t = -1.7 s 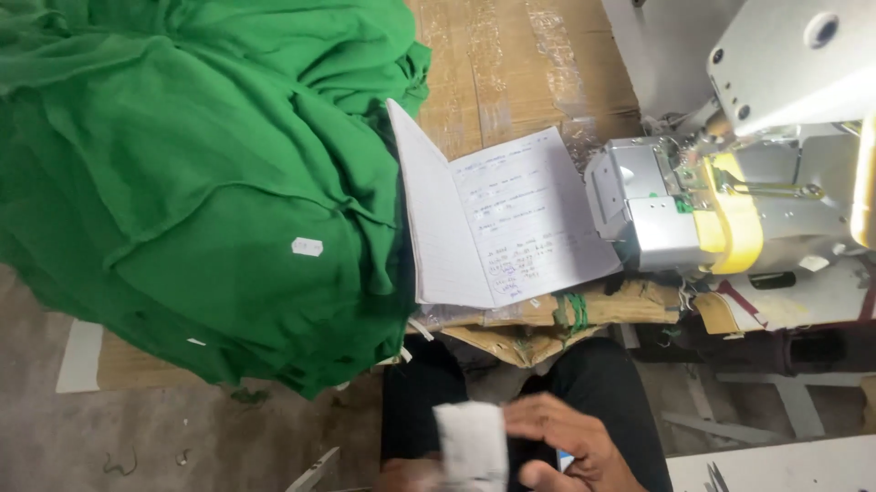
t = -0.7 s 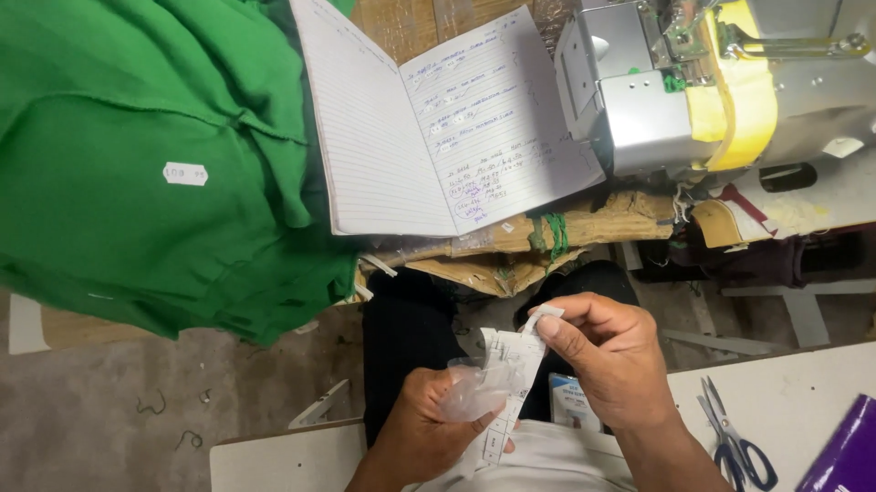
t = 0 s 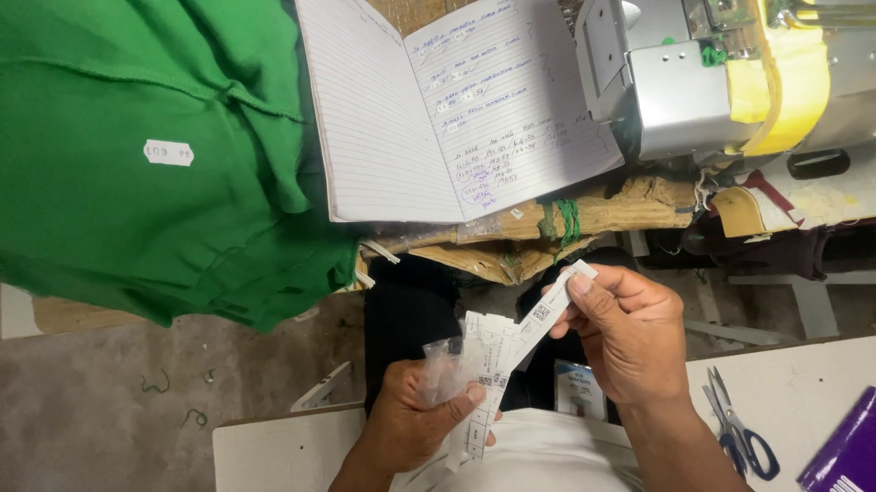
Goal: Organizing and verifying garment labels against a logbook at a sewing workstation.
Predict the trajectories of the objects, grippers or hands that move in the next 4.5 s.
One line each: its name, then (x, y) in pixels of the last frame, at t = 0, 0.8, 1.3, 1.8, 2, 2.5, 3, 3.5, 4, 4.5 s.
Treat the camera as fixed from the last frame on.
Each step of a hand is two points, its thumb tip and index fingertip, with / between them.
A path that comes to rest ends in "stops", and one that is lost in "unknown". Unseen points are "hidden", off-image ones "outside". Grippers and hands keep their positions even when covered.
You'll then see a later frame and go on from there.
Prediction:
bundle of white printed labels: (483, 376) (488, 374) (489, 374) (457, 349) (467, 340) (472, 342) (473, 346) (451, 340) (437, 325) (421, 322)
small clear plastic bag: (443, 372) (448, 376) (452, 375) (426, 352) (434, 336) (443, 344) (445, 340) (399, 341) (377, 333) (361, 330)
white label strip with QR code: (545, 312) (540, 314) (550, 308) (561, 342) (549, 374) (527, 358) (517, 380) (513, 357) (529, 316) (529, 293)
left hand: (484, 392)/(491, 403) (492, 387)/(492, 403) (493, 390)/(498, 397) (463, 355)/(487, 369) (475, 349)/(487, 362) (483, 357)/(490, 343) (483, 357)/(490, 337) (462, 351)/(468, 342) (452, 343)/(443, 309) (439, 341)/(423, 311)
right hand: (572, 283)/(562, 289) (538, 307)/(526, 286) (562, 272)/(555, 259) (539, 307)/(538, 295) (519, 345)/(524, 357) (503, 364)/(523, 380) (491, 376)/(539, 384) (501, 377)/(525, 385) (557, 315)/(558, 319) (570, 270)/(575, 264)

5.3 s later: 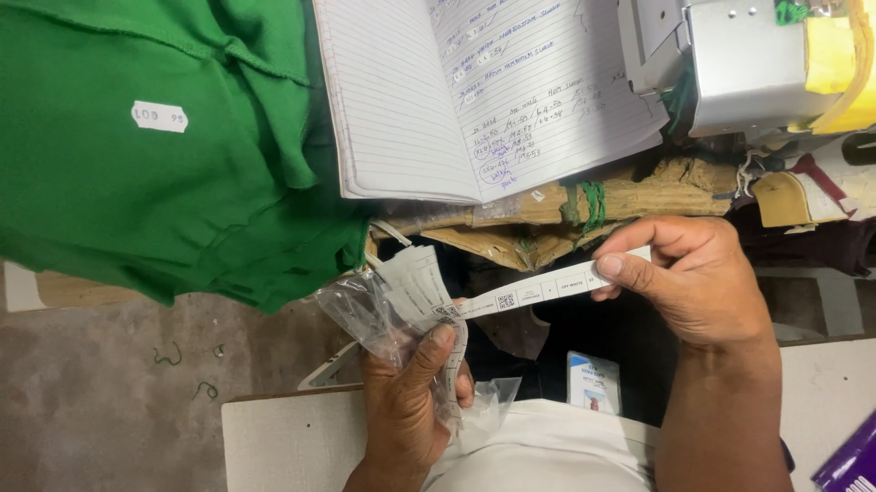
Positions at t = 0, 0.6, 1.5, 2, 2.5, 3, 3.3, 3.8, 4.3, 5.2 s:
bundle of white printed labels: (433, 309) (425, 310) (427, 312) (426, 314) (424, 316) (422, 317) (421, 318) (418, 316) (413, 316) (431, 345)
small clear plastic bag: (368, 314) (360, 317) (365, 319) (365, 322) (364, 324) (363, 325) (362, 324) (359, 324) (358, 328) (402, 363)
white label strip with QR code: (547, 287) (543, 284) (545, 284) (542, 287) (541, 288) (540, 289) (539, 288) (539, 288) (531, 291) (490, 322)
left hand: (449, 332)/(448, 300) (444, 333)/(439, 302) (445, 333)/(446, 302) (443, 334)/(448, 305) (443, 335)/(446, 306) (443, 336)/(447, 310) (442, 336)/(447, 307) (439, 335)/(432, 305) (434, 336)/(436, 307) (442, 351)/(437, 356)
right hand: (598, 265)/(601, 261) (606, 255)/(610, 250) (609, 255)/(612, 250) (607, 255)/(609, 252) (604, 259)/(606, 253) (604, 259)/(606, 254) (604, 260)/(606, 254) (600, 260)/(602, 255) (590, 267)/(591, 263) (520, 302)/(521, 309)

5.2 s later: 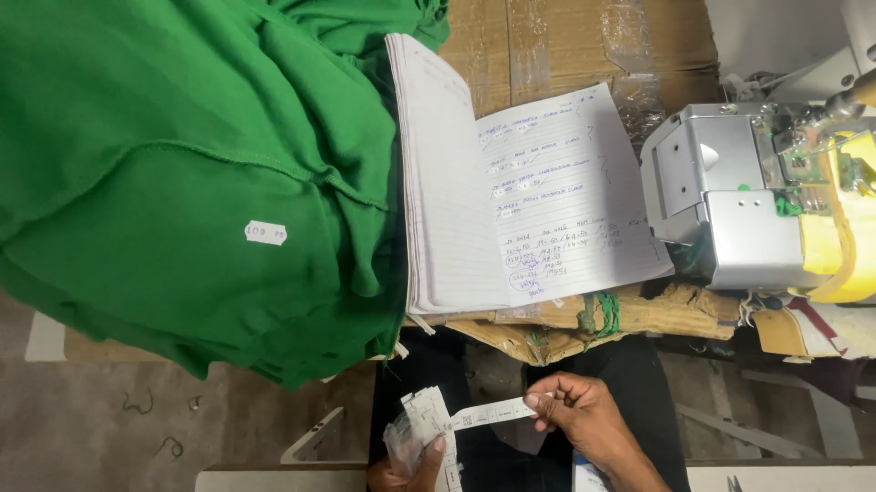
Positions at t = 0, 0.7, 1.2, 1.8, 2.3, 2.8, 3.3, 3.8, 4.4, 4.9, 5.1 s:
bundle of white printed labels: (433, 430) (425, 431) (422, 422) (428, 425) (430, 422) (430, 419) (431, 418) (445, 420) (481, 424) (502, 437) (501, 438)
small clear plastic bag: (401, 447) (385, 448) (358, 447) (356, 449) (363, 443) (366, 438) (369, 436) (384, 432) (433, 424) (449, 434) (454, 432)
white label strip with QR code: (495, 411) (503, 410) (533, 408) (546, 408) (547, 406) (545, 408) (545, 411) (554, 413) (576, 427) (596, 442) (628, 466)
left hand: (444, 439)/(437, 443) (438, 439)/(421, 424) (442, 442)/(417, 400) (449, 448)/(437, 412) (452, 445)/(438, 412) (449, 440)/(430, 400) (450, 437)/(432, 398) (459, 437)/(448, 407) (495, 440)/(482, 423) (514, 453)/(508, 440) (520, 457)/(513, 424)
right hand: (527, 394)/(527, 402) (546, 399)/(543, 396) (596, 394)/(595, 387) (613, 386)/(616, 384) (613, 389)/(613, 382) (605, 398)/(604, 384) (609, 411)/(609, 387) (622, 408)/(615, 396) (647, 410)/(641, 408) (664, 410)/(655, 408) (682, 410)/(676, 406)

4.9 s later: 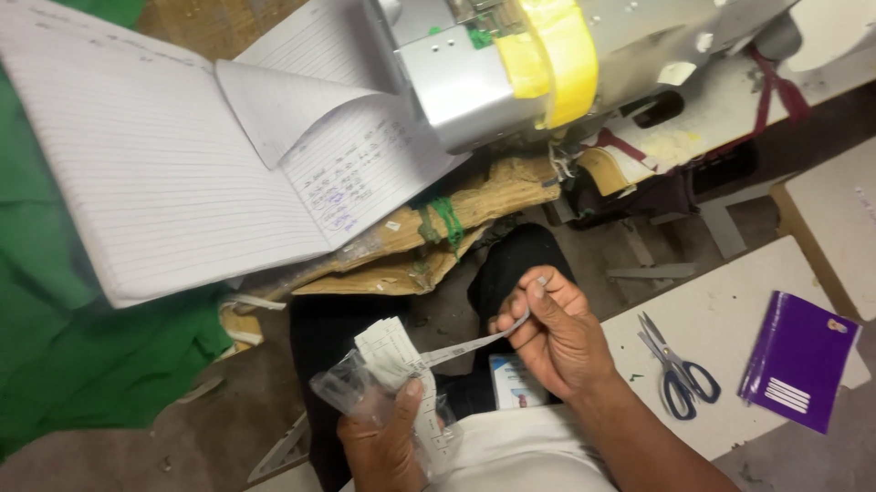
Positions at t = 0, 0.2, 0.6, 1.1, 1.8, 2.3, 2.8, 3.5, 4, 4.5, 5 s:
bundle of white printed labels: (404, 372) (409, 372) (401, 380) (409, 375) (428, 381) (423, 369) (422, 371) (431, 374) (408, 376) (407, 372) (416, 368)
small clear plastic bag: (350, 391) (361, 386) (356, 401) (368, 384) (393, 379) (382, 372) (381, 372) (391, 374) (371, 378) (379, 372) (387, 379)
white label strip with QR code: (486, 339) (516, 348) (574, 396) (491, 363) (475, 359) (478, 354) (467, 324) (472, 334) (522, 301) (456, 409) (465, 386)
left hand: (417, 381)/(413, 372) (428, 382)/(418, 355) (412, 387)/(412, 364) (408, 380)/(429, 378) (437, 381)/(452, 376) (439, 376)/(447, 377) (438, 374)/(439, 358) (449, 383)/(456, 369) (422, 378)/(440, 379) (427, 370)/(430, 382) (432, 384)/(437, 372)
right hand: (532, 285)/(526, 287) (545, 279)/(541, 277) (522, 322)/(509, 326) (459, 351)/(460, 362) (432, 367)/(445, 378) (441, 354)/(452, 360) (456, 322)/(467, 335) (468, 308)/(474, 324) (545, 287)/(541, 281) (452, 410)/(434, 397) (440, 391)/(426, 374)

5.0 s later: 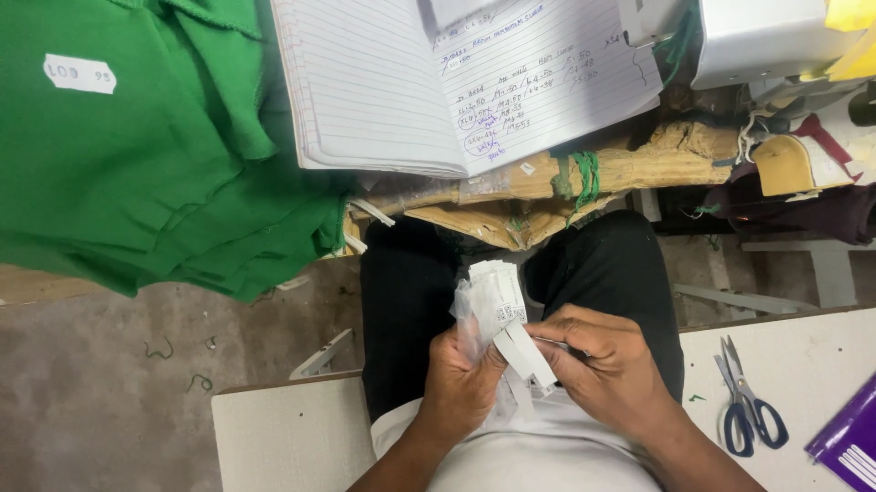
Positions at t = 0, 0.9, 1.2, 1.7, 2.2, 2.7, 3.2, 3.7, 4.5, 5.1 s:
bundle of white printed labels: (504, 318) (484, 317) (484, 318) (485, 323) (485, 325) (492, 322) (487, 315) (440, 314) (486, 305) (491, 312)
small clear plastic bag: (468, 321) (440, 297) (439, 302) (439, 305) (441, 314) (450, 317) (443, 301) (395, 310) (448, 304) (454, 306)
white label strip with QR code: (558, 350) (571, 372) (601, 372) (594, 372) (589, 360) (554, 348) (561, 353) (575, 312) (544, 321) (540, 332)
left hand: (516, 338)/(518, 329) (495, 318)/(503, 327) (496, 320)/(502, 327) (496, 324)/(505, 329) (499, 329)/(505, 334) (512, 331)/(508, 326) (508, 323)/(506, 321) (455, 320)/(456, 316) (506, 313)/(504, 311) (503, 318)/(504, 297)
right hand: (529, 347)/(519, 327) (554, 388)/(544, 360) (570, 400)/(563, 359) (566, 384)/(561, 363) (577, 354)/(567, 346) (523, 360)/(519, 341) (531, 368)/(524, 351) (548, 316)/(547, 300) (521, 329)/(517, 313) (511, 345)/(514, 318)

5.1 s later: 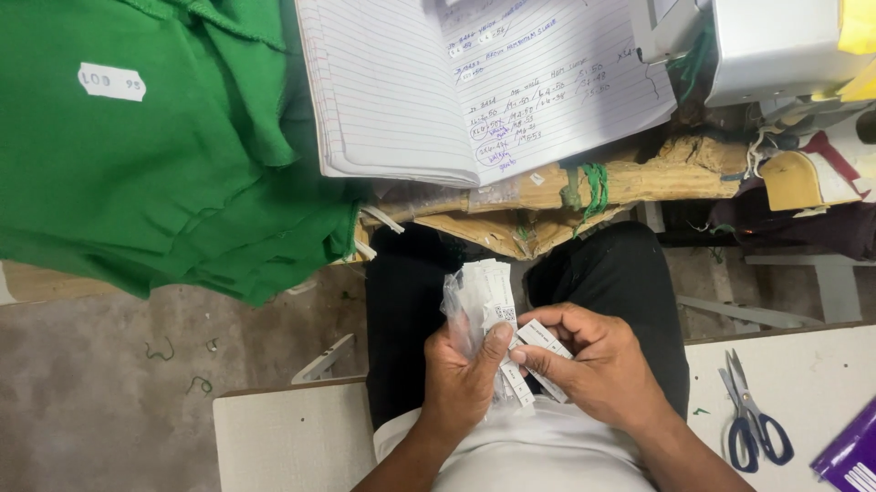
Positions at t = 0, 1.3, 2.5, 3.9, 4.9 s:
bundle of white printed labels: (494, 321) (523, 330) (553, 336) (578, 318) (567, 309)
small clear plastic bag: (457, 314) (490, 319) (512, 305) (439, 313) (535, 336)
left hand: (506, 327)/(508, 307) (535, 336)/(534, 328) (512, 342)/(528, 331) (445, 318)/(460, 324) (550, 351)/(539, 345)
right hand: (514, 354)/(517, 327) (520, 279)/(511, 274) (541, 335)/(534, 330) (551, 318)/(593, 347) (540, 310)/(547, 318)

